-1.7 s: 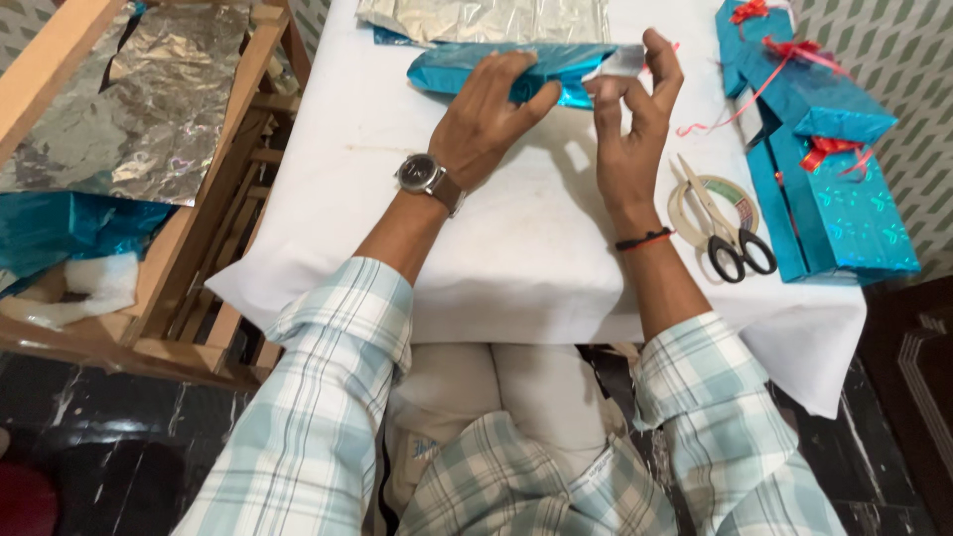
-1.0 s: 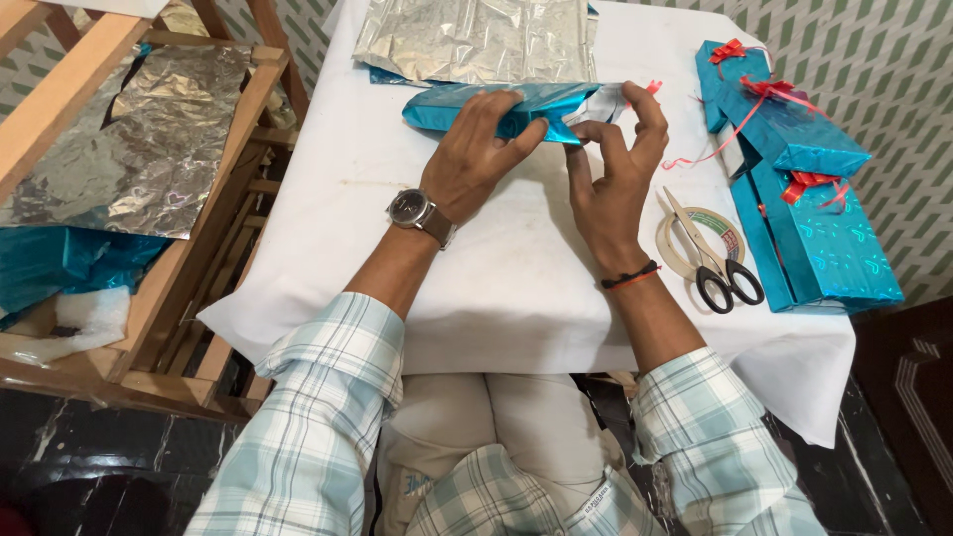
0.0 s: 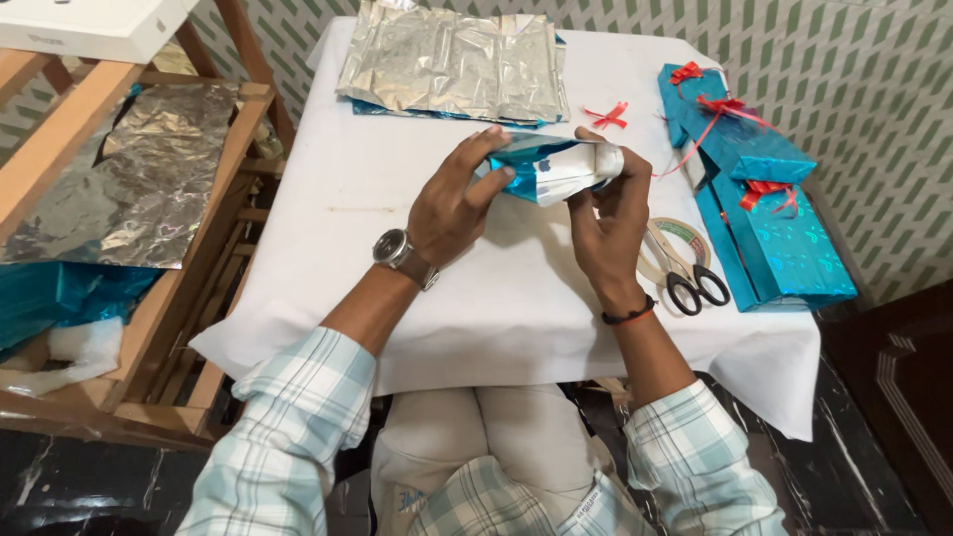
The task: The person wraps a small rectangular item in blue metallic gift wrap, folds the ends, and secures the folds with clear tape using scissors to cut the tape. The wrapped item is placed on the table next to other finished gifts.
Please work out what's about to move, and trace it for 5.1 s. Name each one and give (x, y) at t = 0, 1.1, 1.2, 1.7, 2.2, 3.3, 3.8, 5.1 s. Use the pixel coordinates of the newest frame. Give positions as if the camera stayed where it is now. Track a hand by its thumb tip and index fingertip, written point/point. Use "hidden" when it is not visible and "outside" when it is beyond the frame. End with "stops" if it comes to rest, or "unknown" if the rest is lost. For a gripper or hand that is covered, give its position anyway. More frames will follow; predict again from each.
box wrapped in blue metallic paper: (539, 165) (537, 171) (537, 170) (533, 163) (538, 161) (547, 169) (543, 122) (510, 128)
left hand: (496, 178)/(507, 165) (505, 199)/(528, 172) (505, 198)/(529, 171) (518, 197)/(528, 169) (517, 176)/(501, 115) (515, 191)/(540, 167) (459, 111)/(447, 88) (489, 202)/(488, 222)
right hand: (572, 184)/(601, 147) (581, 193)/(576, 176) (578, 191)/(572, 176) (576, 186)/(569, 173) (573, 174)/(593, 135) (600, 164)/(572, 143) (540, 197)/(522, 212) (521, 185)/(525, 146)

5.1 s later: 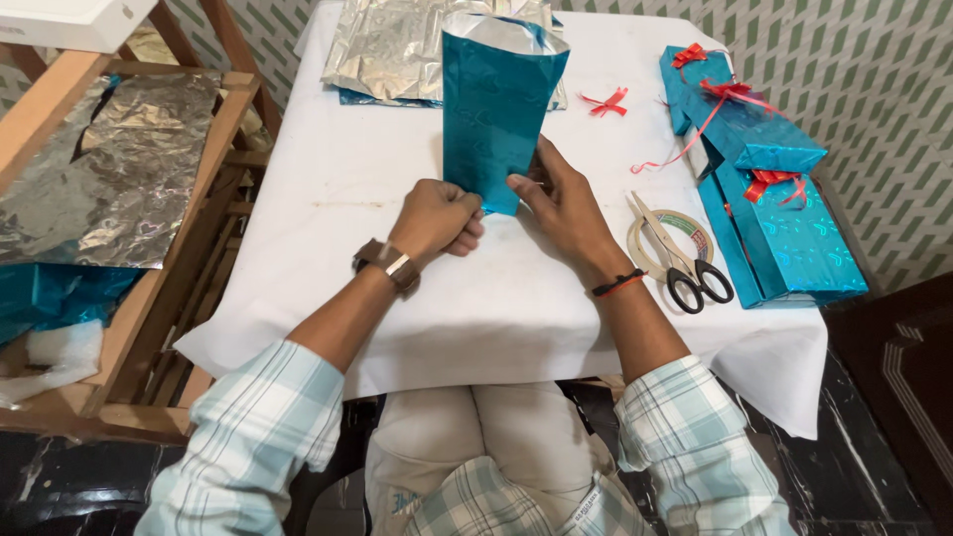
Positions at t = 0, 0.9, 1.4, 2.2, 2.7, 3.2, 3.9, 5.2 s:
box wrapped in blue metallic paper: (497, 119) (521, 127) (512, 125) (507, 151) (505, 125) (511, 130) (519, 137) (516, 143)
left hand: (477, 197)/(477, 218) (486, 121)/(467, 87) (485, 116)/(463, 85) (493, 130)/(450, 83) (480, 122)/(466, 79) (473, 115)/(476, 73) (489, 119)/(486, 86) (493, 118)/(492, 100)
right hand: (509, 180)/(513, 138) (534, 174)/(537, 132) (546, 163)/(582, 108) (465, 67)/(505, 63) (494, 38)/(511, 57) (568, 54)/outside (560, 125)/(583, 91) (559, 118)/(552, 105)

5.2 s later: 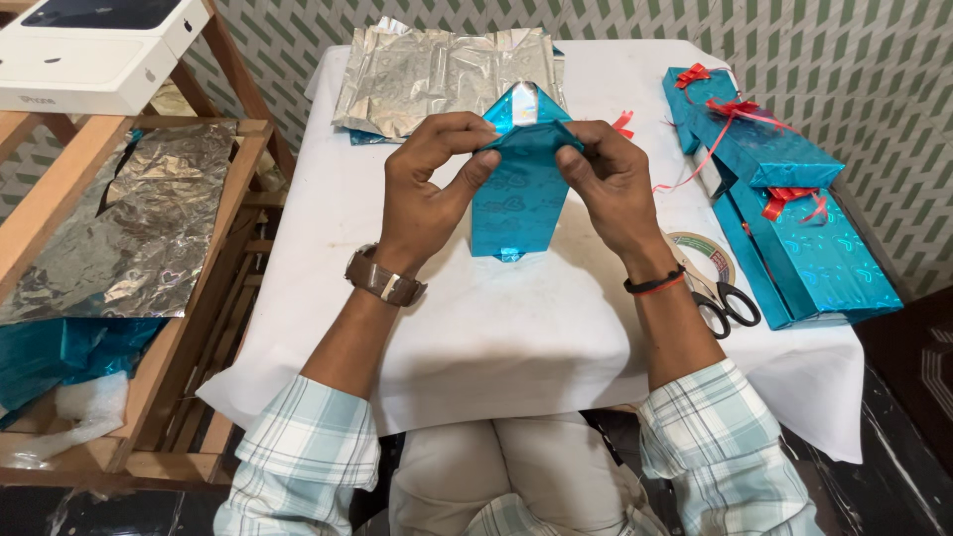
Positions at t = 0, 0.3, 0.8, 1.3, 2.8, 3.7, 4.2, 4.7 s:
left hand: (497, 160)/(494, 143) (500, 157)/(496, 145) (506, 169)/(465, 103) (499, 186)/(467, 129) (491, 189)/(486, 154) (492, 147)/(505, 131) (489, 149)/(456, 89) (497, 153)/(512, 143)
right hand: (563, 154)/(555, 141) (563, 149)/(552, 140) (569, 142)/(556, 151) (580, 141)/(561, 150) (576, 149)/(560, 154) (573, 152)/(556, 160) (562, 147)/(564, 102) (556, 154)/(532, 144)

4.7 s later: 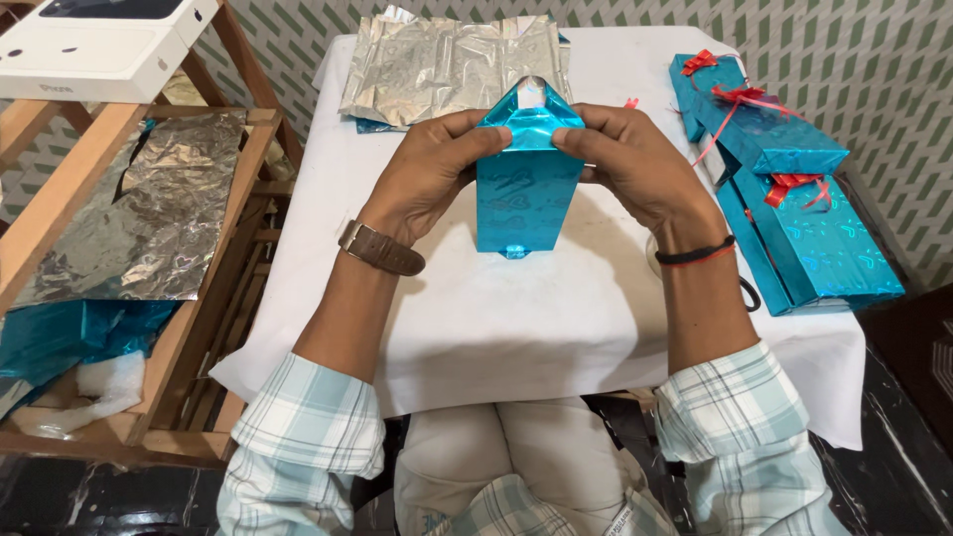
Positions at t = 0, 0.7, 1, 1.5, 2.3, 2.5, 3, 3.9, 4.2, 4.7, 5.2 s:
black-handled scissors: (740, 289) (740, 289) (740, 289) (740, 289) (740, 289) (740, 289) (740, 289) (740, 289) (740, 289) (740, 289) (682, 245)
left hand: (503, 135)/(519, 127) (498, 120)/(522, 109) (498, 119)/(524, 108) (503, 130)/(526, 117) (499, 129)/(522, 121) (500, 129)/(521, 121) (481, 111)/(520, 120) (516, 155)/(526, 128) (525, 165)/(556, 123) (548, 170)/(550, 117) (536, 163)/(551, 121)
right hand: (562, 136)/(539, 127) (569, 113)/(555, 114) (568, 115)/(552, 112) (562, 130)/(547, 123) (559, 130)/(542, 120) (561, 130)/(543, 123) (579, 117)/(547, 121) (583, 107)/(545, 129) (595, 103)/(557, 130) (578, 171)/(576, 142) (676, 253)/(691, 233)

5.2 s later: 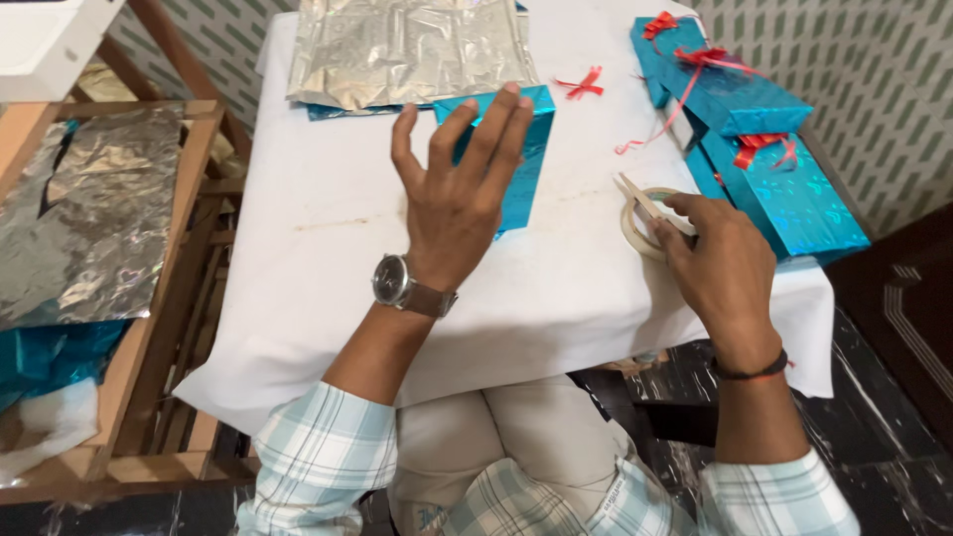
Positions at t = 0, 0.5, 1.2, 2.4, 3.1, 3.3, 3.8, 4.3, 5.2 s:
black-handled scissors: (672, 223) (679, 201) (582, 267) (553, 272) (598, 302) (678, 254) (658, 204) (637, 218) (566, 297)
roll of clear tape: (658, 222) (663, 228) (592, 208) (558, 217) (542, 239) (545, 236) (547, 240) (553, 241) (567, 229)
left hand: (508, 146)/(522, 101) (500, 147)/(521, 105) (526, 198)/(517, 177) (518, 182)/(520, 181) (515, 174)/(511, 182) (516, 173)/(512, 180) (533, 177)/(513, 177) (545, 182)/(511, 187) (550, 178)/(510, 188)
right hand: (656, 226)/(669, 204) (666, 215)/(677, 194) (582, 260)/(584, 237) (541, 267)/(547, 245) (565, 283)/(567, 258) (665, 224)/(633, 224) (652, 188)/(612, 181) (639, 245)/(624, 201) (611, 329)/(513, 300)

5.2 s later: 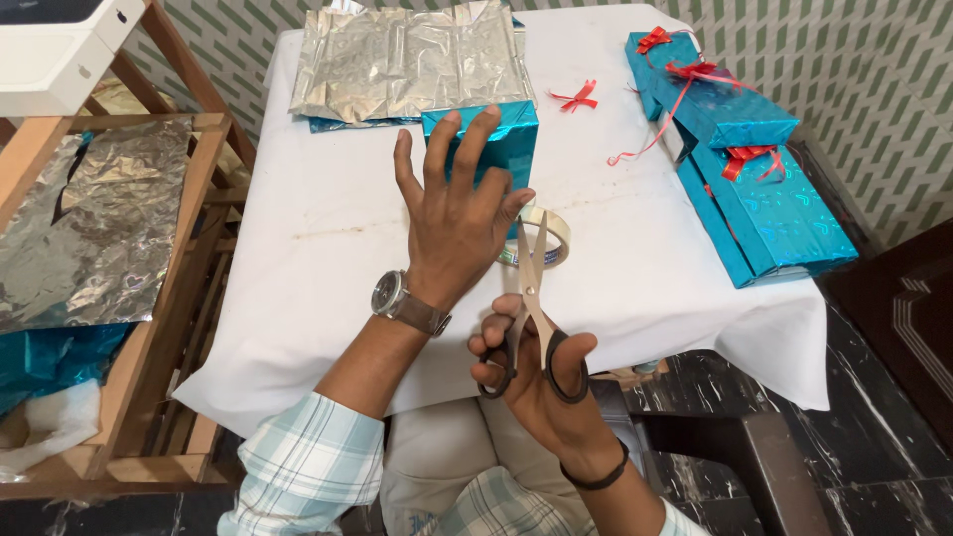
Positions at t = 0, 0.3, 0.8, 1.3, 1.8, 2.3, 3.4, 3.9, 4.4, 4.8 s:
black-handled scissors: (530, 302) (531, 282) (527, 275) (528, 274) (539, 273) (549, 270) (647, 230) (647, 211) (629, 233) hidden
roll of clear tape: (533, 238) (535, 239) (533, 238) (532, 237) (535, 239) (531, 253) (630, 210) (621, 218) (612, 217) hidden
left hand: (535, 190)/(498, 199) (533, 190)/(497, 200) (535, 191)/(500, 203) (533, 188)/(499, 200) (532, 188)/(503, 206) (531, 195)/(507, 210) (531, 203)/(501, 211) (531, 201)/(498, 215) (533, 219)/(497, 210) (536, 226)/(501, 208)
right hand: (589, 338)/(497, 307) (584, 313)/(498, 285) (571, 303)/(501, 283) (572, 298)/(504, 284) (591, 295)/(505, 270) (620, 283)/(522, 277) (618, 258)/(643, 235) (643, 255)/(643, 187) (607, 221)/(589, 179) (561, 264)/(533, 238)

